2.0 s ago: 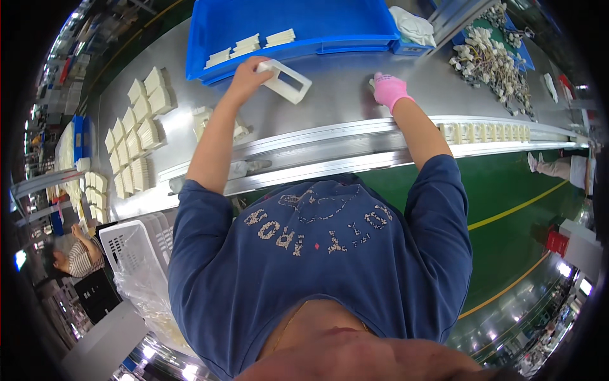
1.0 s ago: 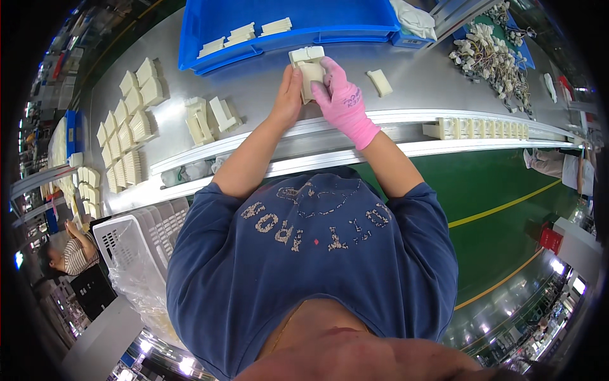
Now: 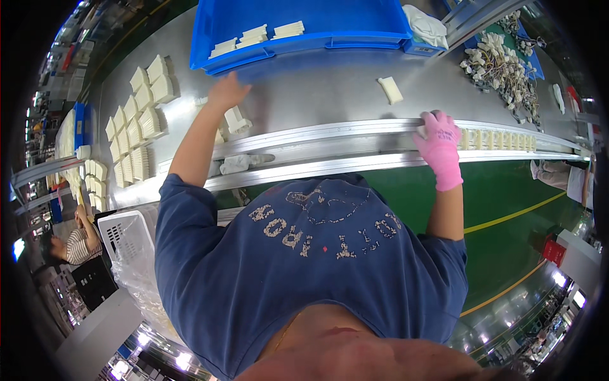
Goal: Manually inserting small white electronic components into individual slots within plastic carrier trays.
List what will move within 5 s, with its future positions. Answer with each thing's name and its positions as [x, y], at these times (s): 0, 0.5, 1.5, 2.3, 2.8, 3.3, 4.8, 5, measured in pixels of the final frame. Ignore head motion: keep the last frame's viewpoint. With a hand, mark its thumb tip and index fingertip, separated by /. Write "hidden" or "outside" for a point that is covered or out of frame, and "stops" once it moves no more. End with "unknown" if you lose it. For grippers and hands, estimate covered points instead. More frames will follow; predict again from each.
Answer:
cream plastic slotted housing: [430, 135] [455, 138] [455, 138] [455, 138] hidden hidden hidden hidden
cream plastic slotted housing: [236, 120] [276, 97] [322, 77] [327, 91] [433, 141] [470, 139] stops
small cream plastic flap: [390, 90] [386, 85] [324, 85] [328, 89] hidden hidden hidden hidden
cream plastic slotted housing: [213, 126] [213, 126] [213, 126] [213, 126] [213, 126] [201, 117] [307, 67] [326, 73]
small cream plastic flap: hidden hidden [372, 83] [372, 83] [372, 83] [373, 84] [340, 86] [335, 83]
left hand: [250, 88]/[238, 78] [261, 92]/[264, 81] [312, 74]/[320, 70] [331, 93]/[339, 89] [229, 109]/[238, 103] [209, 131]/[211, 129] [309, 60]/[311, 60] [324, 71]/[332, 69]
right hand: [420, 134]/[426, 114] [390, 92]/[394, 80] [328, 85]/[336, 71] [342, 92]/[343, 59] [434, 138]/[438, 113] [387, 88]/[388, 77] [346, 82]/[349, 89] [336, 84]/[338, 79]

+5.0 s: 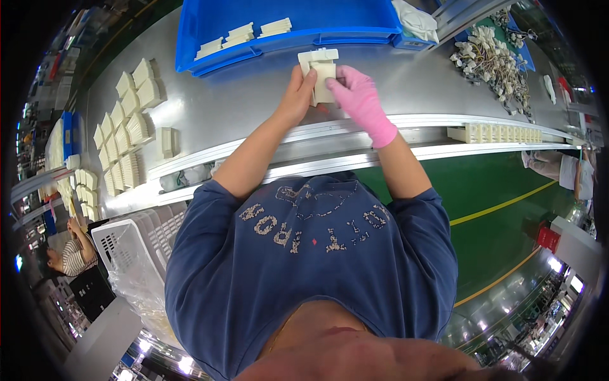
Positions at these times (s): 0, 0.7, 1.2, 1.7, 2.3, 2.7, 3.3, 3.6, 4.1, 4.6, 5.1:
cream plastic slotted housing: [317, 76] [319, 88] [419, 139] [453, 139] hidden hidden hidden hidden hidden hidden hidden
crumpled clear plastic bag: [135, 280] [135, 280] [135, 280] [135, 280] [135, 280] [135, 280] [131, 330] [139, 319] [141, 317] [142, 333] [146, 258]
clear plastic basket liner: hidden hidden hidden hidden [183, 323] [183, 323] [183, 323] [184, 325] [182, 322] [177, 319] [177, 309]
left hand: [312, 71]/[319, 68] [317, 77]/[324, 72] [351, 115]/[357, 109] [321, 363]/outside outside outside [188, 323]/[182, 328] [205, 326]/[200, 329] [212, 330]/[212, 332] [201, 330]/[195, 334] [196, 331]/[188, 334]
right hand: [325, 83]/[326, 77] [329, 99]/[326, 71] [393, 124]/[403, 101] [447, 126]/[453, 135] [295, 85]/[286, 68] [172, 215]/[159, 210] [162, 269]/[151, 270] [177, 282]/[173, 278] [182, 296]/[167, 295] [163, 302]/[151, 307] [147, 223]/[142, 217]

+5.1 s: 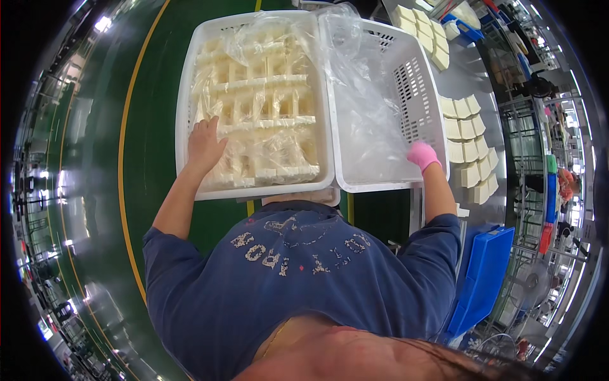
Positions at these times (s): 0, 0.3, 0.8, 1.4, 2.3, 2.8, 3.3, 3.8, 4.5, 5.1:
clear plastic basket liner: [257, 105] [257, 104] [249, 111] [232, 140] [262, 155] [248, 127] [249, 117] [243, 105] [260, 105] [256, 101]
left hand: [224, 138]/[216, 117] [225, 129]/[223, 124] [186, 140]/[190, 144] [156, 209]/[147, 206] [194, 180]/[178, 168] [199, 123]/[193, 98] [144, 134]/[143, 134] [203, 69]/[206, 54] [191, 61]/[198, 59] [185, 44]/[184, 40]
right hand: [408, 147]/[410, 136] [343, 116]/[346, 103] [362, 94]/[359, 77] [256, 148]/[242, 145] [362, 195]/[360, 191] [335, 137]/[332, 112] [400, 107]/[399, 104] [307, 68]/[305, 50] [327, 18]/[336, 22] [378, 25]/[380, 22]

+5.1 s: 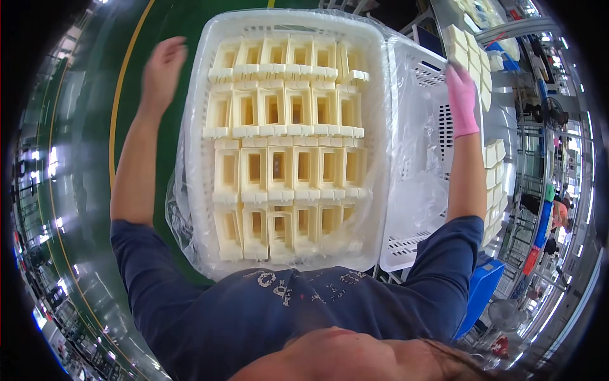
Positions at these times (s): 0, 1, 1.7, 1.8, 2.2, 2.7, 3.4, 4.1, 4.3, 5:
row of cream plastic housings: [287, 59] [286, 59] [284, 59] [289, 58] [289, 60] [287, 61] [296, 37] [480, 176] [496, 248] [462, 284]
left hand: [183, 48]/[181, 39] [258, 34]/[261, 46] [262, 41]/[256, 50] [268, 41]/[257, 49] [275, 40]/[260, 49] [275, 42]/[261, 46] [273, 29]/[238, 21] [477, 142]/[463, 69] [503, 232]/[512, 197] [471, 276]/[466, 258]
right hand: [448, 66]/[447, 60] [322, 51]/[324, 52] [324, 43]/[322, 56] [327, 45]/[331, 54] [316, 48]/[325, 50] [319, 47]/[323, 47] [334, 39]/[357, 30] [492, 197]/[512, 181] [493, 258]/[503, 255] [462, 295]/[460, 290]

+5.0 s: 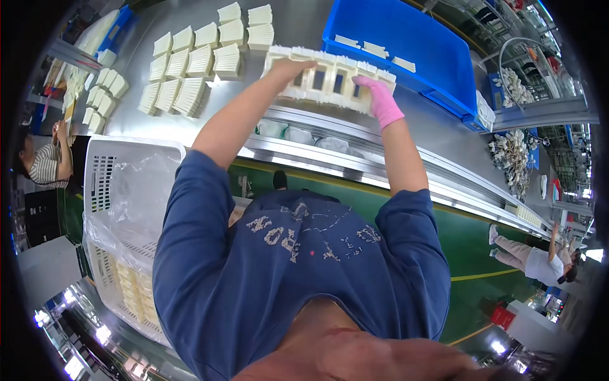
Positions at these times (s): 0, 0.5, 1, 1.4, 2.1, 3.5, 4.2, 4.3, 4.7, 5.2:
stack of cream plastic flaps: [260, 37] [260, 37] [260, 37] [266, 39] [369, 52] [463, 116] stops
cream plastic slotted housing: [383, 92] [379, 102] [380, 101] [380, 101] hidden [401, 102] [415, 104] [417, 104] [417, 106] [426, 148]
small cream plastic flap: hidden hidden hidden hidden hidden [421, 121] [408, 109] [409, 109] [401, 109] [415, 149]
cream plastic slotted housing: [365, 89] [365, 102] [370, 99] stops
left hand: [316, 64]/[296, 69] [304, 72]/[307, 78] [249, 48]/[254, 23] [267, 55]/[264, 28] [365, 75]/[349, 48] [393, 95]/[395, 100] [393, 94]/[394, 94] [396, 95]/[395, 93] [400, 98]/[400, 97] [412, 138]/[408, 141]
right hand: [356, 77]/[352, 77] [378, 113]/[376, 113] [384, 102]/[390, 93] [379, 120]/[384, 109] [385, 89]/[400, 72] [422, 123]/[430, 115] [410, 109]/[420, 100] [409, 109]/[420, 101] [405, 113]/[410, 99] [435, 146]/[431, 120]

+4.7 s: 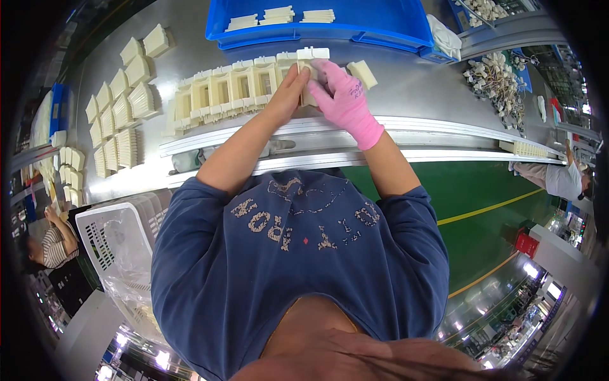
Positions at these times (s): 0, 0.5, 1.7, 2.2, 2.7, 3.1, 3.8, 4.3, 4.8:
cream plastic slotted housing: [312, 76] [337, 131] [474, 143] stops
small cream plastic flap: [310, 79] [337, 126] hidden hidden hidden hidden hidden hidden hidden
cream plastic slotted housing: [286, 69] [286, 69] [311, 78] [311, 72] [317, 83] [376, 139] [453, 141] stops
small cream plastic flap: hidden hidden [320, 86] [312, 76] [318, 83] hidden hidden hidden hidden
cream plastic slotted housing: hidden hidden hidden hidden [290, 85] [290, 85] [298, 75] [312, 76] [319, 85]
small cream plastic flap: hidden hidden hidden hidden hidden [360, 75] [362, 62] [314, 79] [318, 84]
left hand: [305, 67]/[312, 61] [331, 113]/[335, 113] [304, 69]/[312, 67] [298, 64]/[308, 59] [322, 80]/[326, 78] [289, 85]/[302, 78] [295, 62]/[300, 62] [297, 66]/[307, 61] [317, 76]/[320, 74]
right hand: [313, 84]/[314, 64] [355, 120]/[344, 84] [321, 84]/[321, 88] [314, 81]/[323, 59] [332, 86]/[332, 57] [383, 126]/[388, 109] [357, 69]/[365, 62] [314, 85]/[324, 63] [321, 94]/[321, 64]

